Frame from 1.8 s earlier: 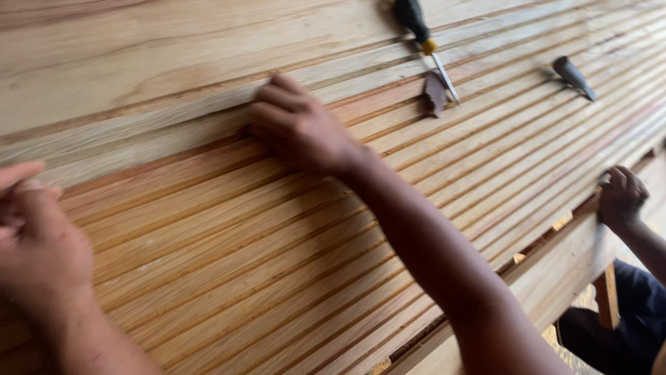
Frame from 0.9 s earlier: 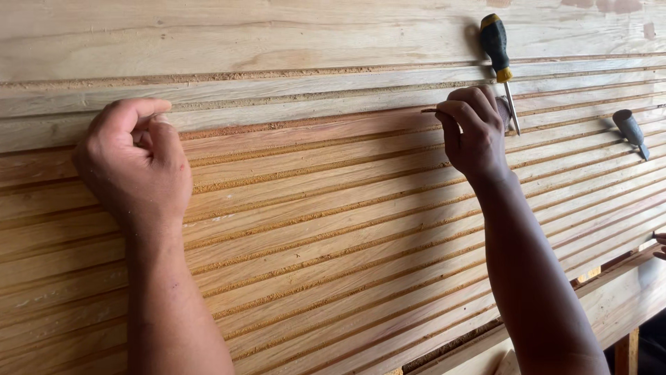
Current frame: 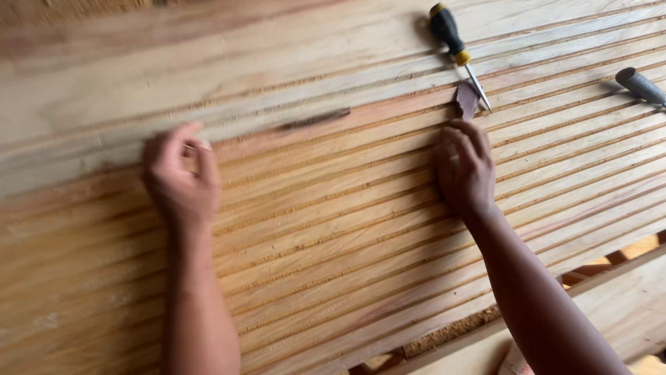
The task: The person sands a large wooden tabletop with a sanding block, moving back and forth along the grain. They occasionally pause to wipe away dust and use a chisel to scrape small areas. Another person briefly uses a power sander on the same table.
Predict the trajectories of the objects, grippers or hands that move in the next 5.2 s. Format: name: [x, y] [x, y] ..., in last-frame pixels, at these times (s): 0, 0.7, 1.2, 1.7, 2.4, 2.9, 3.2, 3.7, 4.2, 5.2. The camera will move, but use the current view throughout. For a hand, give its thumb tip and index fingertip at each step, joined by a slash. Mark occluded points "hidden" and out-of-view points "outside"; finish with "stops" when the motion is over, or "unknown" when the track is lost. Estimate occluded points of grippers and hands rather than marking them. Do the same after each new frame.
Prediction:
folded sandpaper strip: [317, 119] hidden hidden hidden hidden [318, 101] [323, 98] [345, 89] [355, 84] [201, 113]
left hand: [200, 131]/[203, 116] [323, 86]/[320, 99] [328, 88]/[322, 101] [327, 85]/[321, 102] [317, 88]/[313, 105] [307, 106]/[310, 107] [321, 97]/[316, 104] [335, 88]/[334, 99] [349, 79]/[348, 91] [199, 110]/[199, 118]
right hand: [444, 134]/[447, 121] [413, 137]/[424, 112] [413, 139]/[424, 111] [409, 138]/[421, 110] [406, 136]/[419, 110] [407, 134]/[421, 109] [409, 136]/[422, 107] [407, 136]/[421, 108] [406, 138]/[417, 109] [403, 137]/[414, 112]

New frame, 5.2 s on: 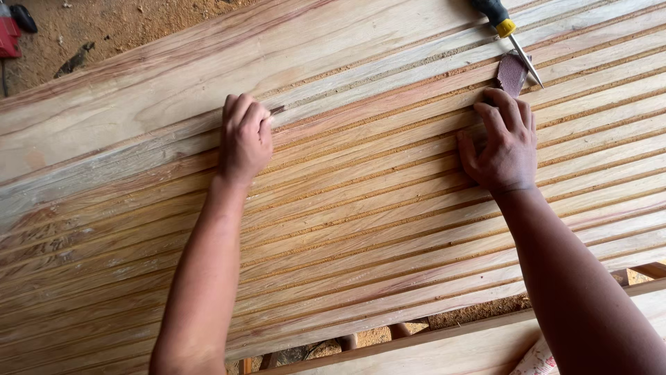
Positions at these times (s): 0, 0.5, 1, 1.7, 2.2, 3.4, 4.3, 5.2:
folded sandpaper strip: [275, 110] [296, 100] [327, 94] [331, 81] [337, 89] [441, 59] [384, 79] [444, 66]
left hand: [273, 108]/[272, 115] [288, 99]/[285, 112] [309, 91]/[314, 99] [315, 77]/[320, 83] [327, 85]/[328, 91] [421, 52]/[429, 52] [376, 76]/[382, 77] [422, 62]/[426, 65]
right hand: [465, 138]/[478, 111] [463, 134]/[477, 112] [463, 134]/[474, 109] [462, 136]/[473, 113] [461, 138]/[474, 110] [456, 139]/[467, 110] [461, 139]/[471, 113] [456, 142]/[463, 115]

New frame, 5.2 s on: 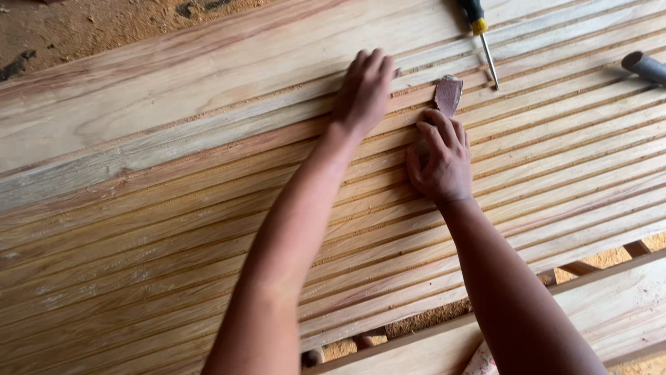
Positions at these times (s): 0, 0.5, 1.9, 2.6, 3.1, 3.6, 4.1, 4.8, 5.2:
folded sandpaper strip: [395, 73] [429, 56] [368, 80] [177, 149] [126, 329] [121, 363] [113, 357] [103, 348] [99, 368]
left hand: [375, 68]/[379, 71] [412, 56]/[416, 56] [352, 82]/[359, 80] [165, 148]/[162, 157] [152, 338]/[109, 336] [119, 370]/[108, 370] unknown
right hand: [411, 145]/[416, 119] [410, 146]/[418, 118] [412, 148]/[418, 122] [407, 141]/[408, 117] [337, 149]/[338, 133] [193, 287]/[177, 261] [123, 284]/[109, 255] [145, 304]/[127, 276] [139, 325]/[119, 295]

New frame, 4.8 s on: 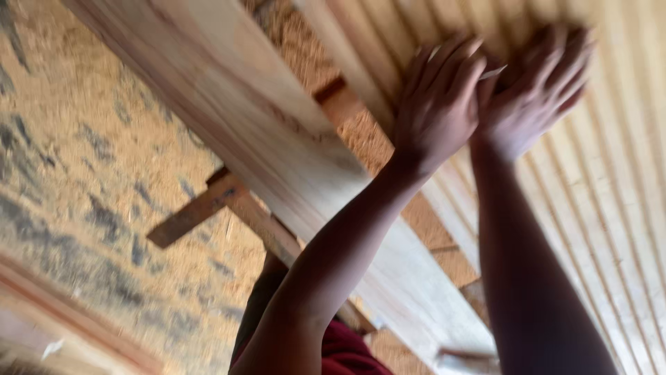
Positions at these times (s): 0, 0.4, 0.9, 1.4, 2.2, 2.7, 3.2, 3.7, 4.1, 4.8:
folded sandpaper strip: [493, 71] [469, 80] [461, 83] [461, 82] [460, 81] [479, 82] [487, 74] [485, 75] [484, 76] [460, 142]
left hand: [478, 74]/[479, 55] [460, 91]/[462, 67] [460, 95]/[453, 80] [450, 103]/[449, 80] [459, 107]/[458, 88] [477, 109]/[476, 83] [486, 103]/[485, 77] [489, 97]/[485, 72] [486, 95]/[485, 71] [452, 151]/[460, 143]
right hand: [490, 63]/[558, 35] [470, 71]/[526, 29] [459, 81]/[508, 40] [465, 86]/[512, 45] [463, 94]/[514, 56] [475, 92]/[526, 58] [486, 85]/[546, 48] [483, 84]/[538, 48] [485, 84]/[539, 54] [442, 332]/[453, 323]

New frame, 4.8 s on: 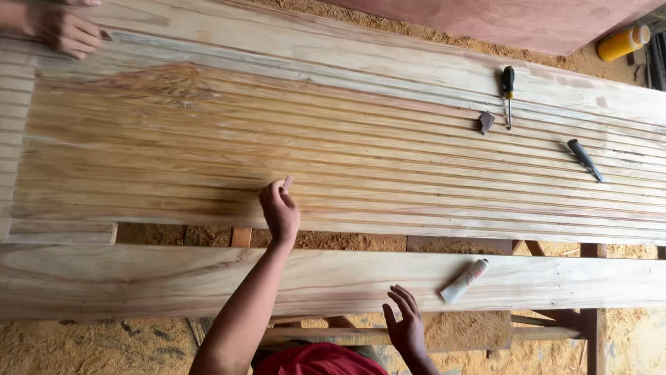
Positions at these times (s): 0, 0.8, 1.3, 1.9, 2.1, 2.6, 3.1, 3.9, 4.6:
folded sandpaper strip: [287, 183] [350, 208] [308, 135] [300, 130] [276, 123] [276, 121] [298, 129] [284, 125] [274, 121]
left hand: [287, 191]/[288, 184] [296, 184]/[281, 169] [290, 173]/[267, 153] stops
right hand: [384, 302]/[387, 290] [348, 207]/[350, 212] [311, 138]/[310, 136] [297, 127]/[300, 130] [283, 121]/[286, 123] [285, 122]/[287, 124] [295, 124]/[299, 128] [284, 120]/[286, 122] [284, 121]/[285, 124]

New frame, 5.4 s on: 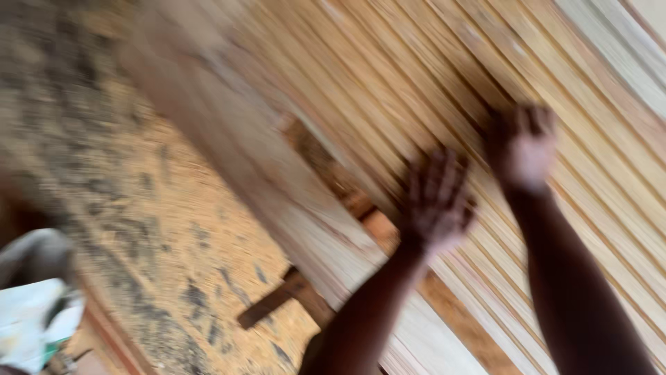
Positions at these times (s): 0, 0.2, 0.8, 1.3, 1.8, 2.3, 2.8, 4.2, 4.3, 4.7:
folded sandpaper strip: hidden hidden hidden [502, 118] [513, 128] [495, 196] [489, 175] hidden hidden outside
left hand: [478, 201]/[466, 154] [485, 202]/[467, 151] [474, 208]/[461, 162] [471, 206]/[465, 162] [471, 212]/[461, 167] [472, 213]/[464, 169] [442, 205]/[461, 168] [460, 374]/[464, 325] outside/[455, 333] [390, 335]/[403, 288]
right hand: [501, 124]/[503, 131] [516, 124]/[521, 143] [504, 123]/[507, 126] [510, 127]/[513, 133] [505, 117]/[506, 120] [498, 200]/[506, 208] [492, 172]/[494, 175] outside outside outside

